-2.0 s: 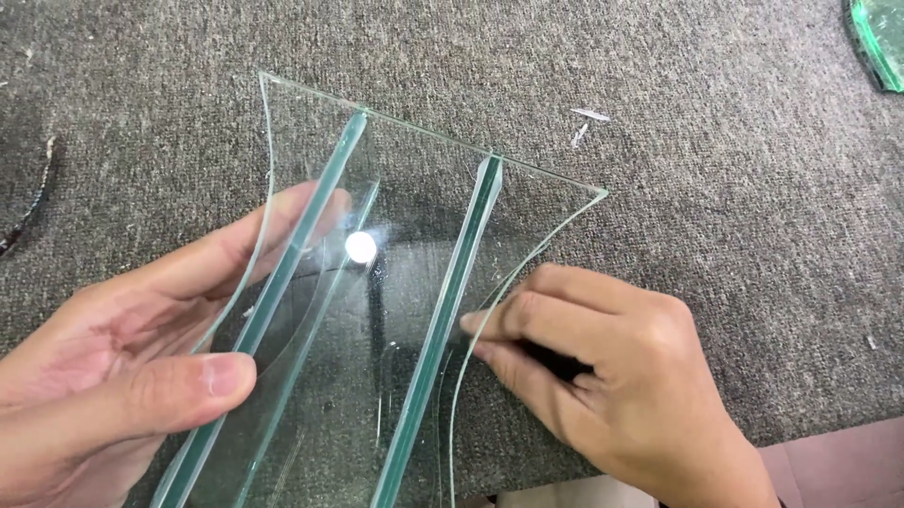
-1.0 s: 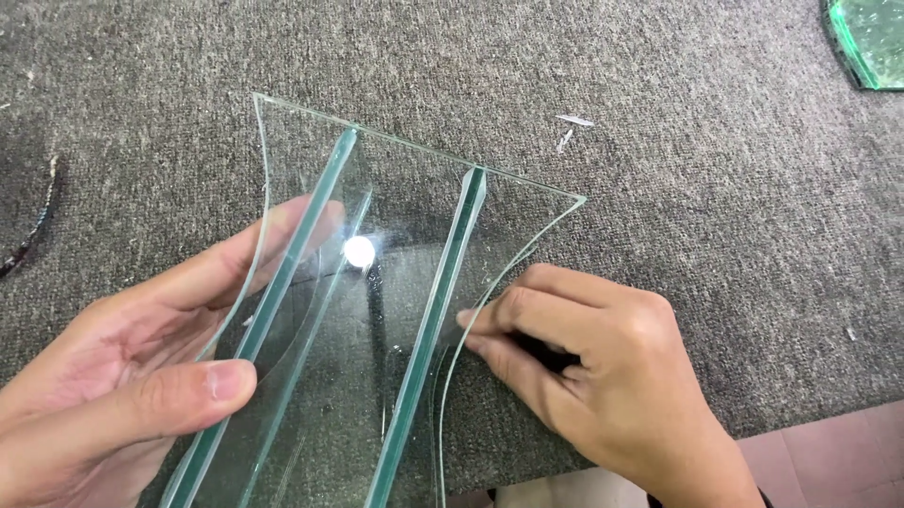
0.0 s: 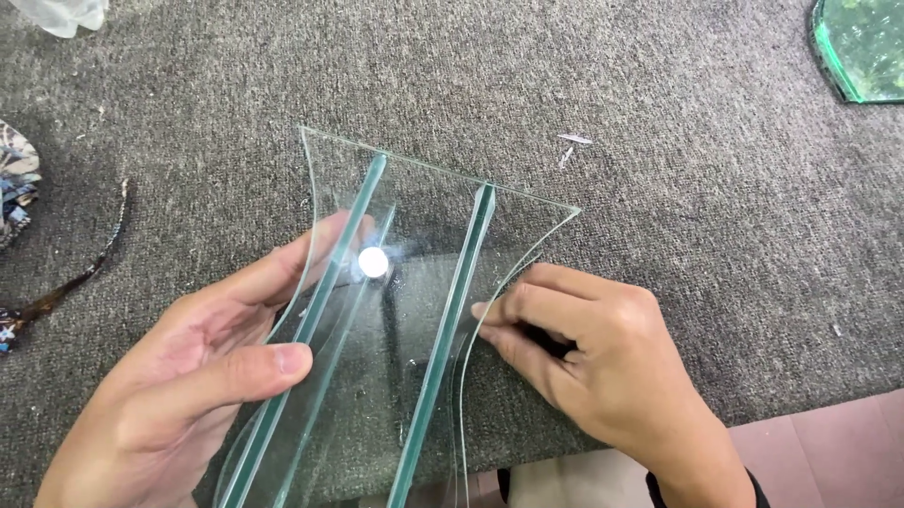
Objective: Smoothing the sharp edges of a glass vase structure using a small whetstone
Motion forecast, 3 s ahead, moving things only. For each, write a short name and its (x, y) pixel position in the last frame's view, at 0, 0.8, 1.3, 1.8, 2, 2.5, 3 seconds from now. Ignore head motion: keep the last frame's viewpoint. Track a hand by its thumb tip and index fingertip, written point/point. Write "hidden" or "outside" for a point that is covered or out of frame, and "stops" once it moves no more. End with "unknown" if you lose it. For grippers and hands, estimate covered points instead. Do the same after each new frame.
right hand: (479, 335)/(498, 340) (478, 328)/(497, 333) (478, 327)/(497, 333) (480, 323)/(498, 325) (479, 320)/(498, 321) (475, 332)/(487, 335) (478, 309)/(493, 312)

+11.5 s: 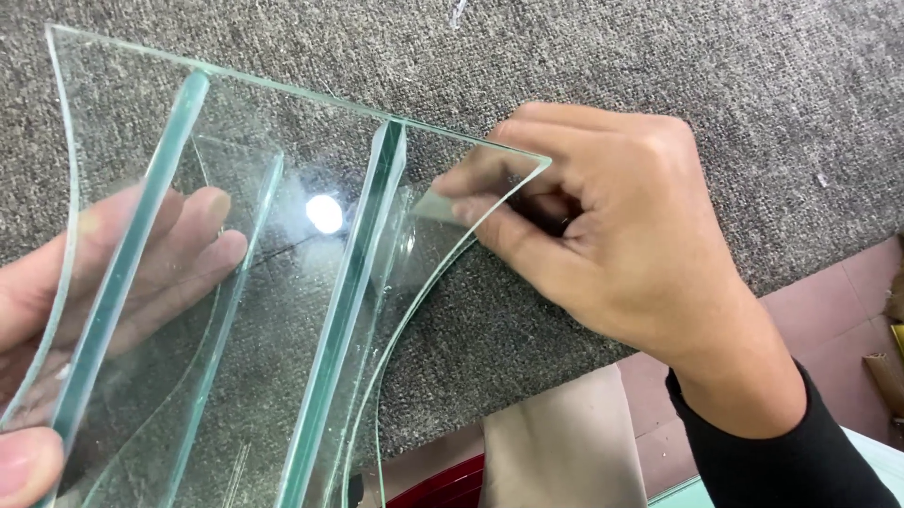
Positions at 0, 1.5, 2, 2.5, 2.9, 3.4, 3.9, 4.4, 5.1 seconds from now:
flat metal utility blade: (441, 209) (437, 216) (441, 190) (437, 192) (438, 192) (440, 198) (440, 187) (435, 200) (436, 187)
right hand: (453, 195)/(485, 212) (446, 207)/(458, 212) (450, 189)/(465, 197) (456, 180)/(450, 187) (453, 192)/(466, 202) (447, 184)/(448, 194) (445, 182)/(449, 194) (446, 188)/(440, 191) (454, 183)/(451, 183)

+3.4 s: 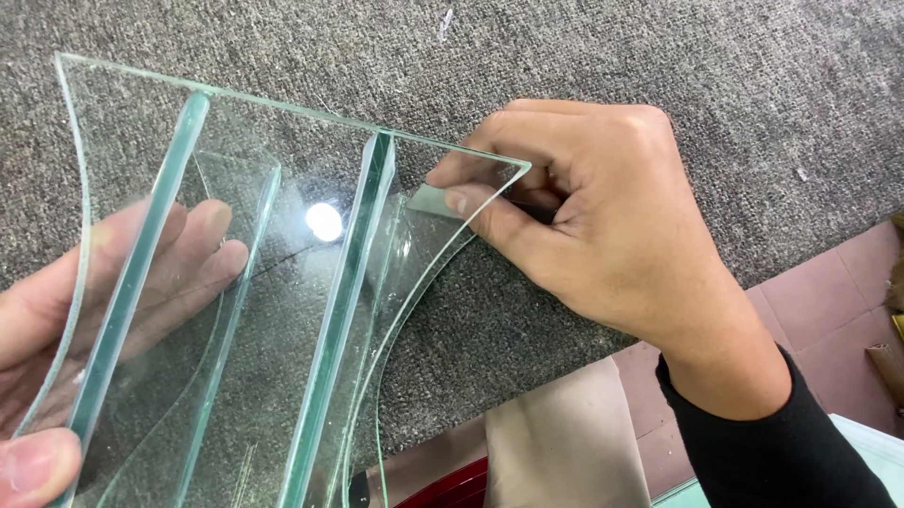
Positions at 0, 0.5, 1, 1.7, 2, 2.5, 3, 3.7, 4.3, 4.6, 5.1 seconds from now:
clear glass vase: (226, 341) (228, 342) (225, 342) (232, 341) (230, 341) (230, 340) (234, 352) outside (205, 416) (170, 503) (161, 392)
flat metal utility blade: (434, 202) (434, 192) (429, 204) (430, 192) (430, 191) (451, 162) (494, 181) (553, 208) (553, 208) (565, 230) (498, 167)
left hand: (65, 442)/(154, 215) (65, 449)/(156, 215) (64, 444)/(155, 215) (76, 445)/(164, 218) (71, 451)/(160, 217) (77, 442)/(161, 218) (90, 432)/(169, 207) unknown
right hand: (441, 189)/(442, 198) (439, 186)/(443, 198) (440, 192)/(434, 195) (447, 187)/(445, 187) (443, 189)/(443, 189) (464, 160)/(457, 164) (424, 332)/(392, 230) (496, 459)/(490, 354) outside (622, 250)/(618, 205) (521, 191)/(532, 175)

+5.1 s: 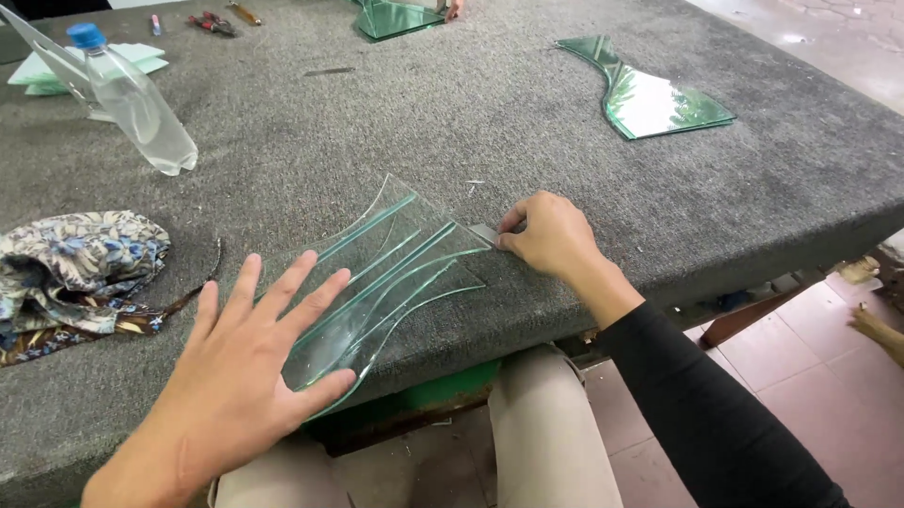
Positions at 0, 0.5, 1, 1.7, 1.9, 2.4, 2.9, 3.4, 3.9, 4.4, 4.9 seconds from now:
clear glass vase: (353, 289) (333, 286) stops
flat metal utility blade: (489, 236) (526, 258) (488, 296) (469, 301) (469, 302) (469, 307) (473, 304) (471, 300) (473, 303) (470, 293) (470, 293)
left hand: (350, 384)/(348, 277) (317, 136)/(343, 160) (352, 193)/(362, 198) (344, 196)/(359, 202) (343, 198)/(361, 204) (343, 198)/(360, 205) (342, 198)/(359, 203) stops
right hand: (498, 242)/(503, 237) (517, 243)/(510, 249) (483, 267)/(492, 283) (465, 265)/(488, 279) (466, 268)/(491, 277) (467, 268)/(492, 276) (473, 271)/(501, 271) (470, 268)/(496, 272) (475, 267)/(499, 271) stops

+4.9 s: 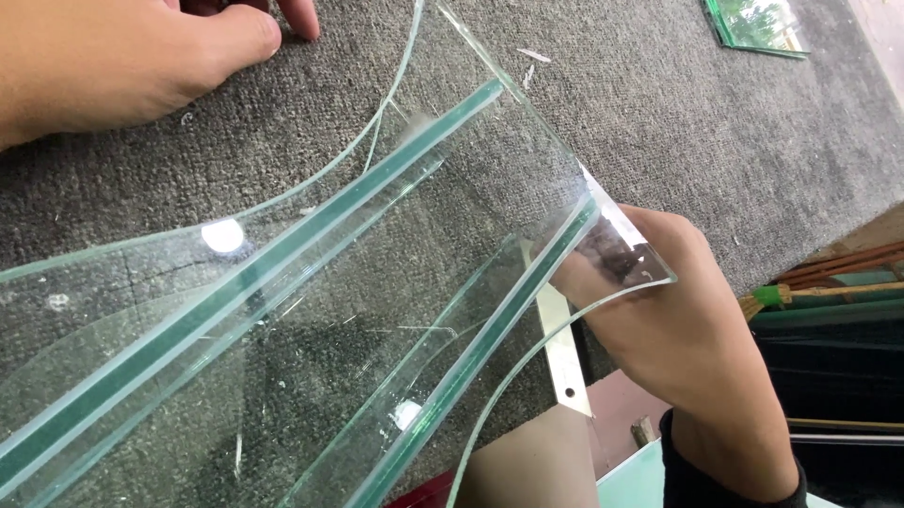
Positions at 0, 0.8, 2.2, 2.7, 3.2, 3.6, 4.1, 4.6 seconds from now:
flat metal utility blade: (558, 334) (565, 338) (560, 340) (552, 360) (551, 356) (544, 377) (553, 391) (549, 392)
right hand: (564, 267)/(622, 301) (559, 256)/(625, 297) (548, 260)/(605, 306) (546, 281)/(602, 322) (549, 281)/(590, 321) (534, 306)/(618, 340) (551, 324)/(549, 367) (572, 387)/(527, 347)

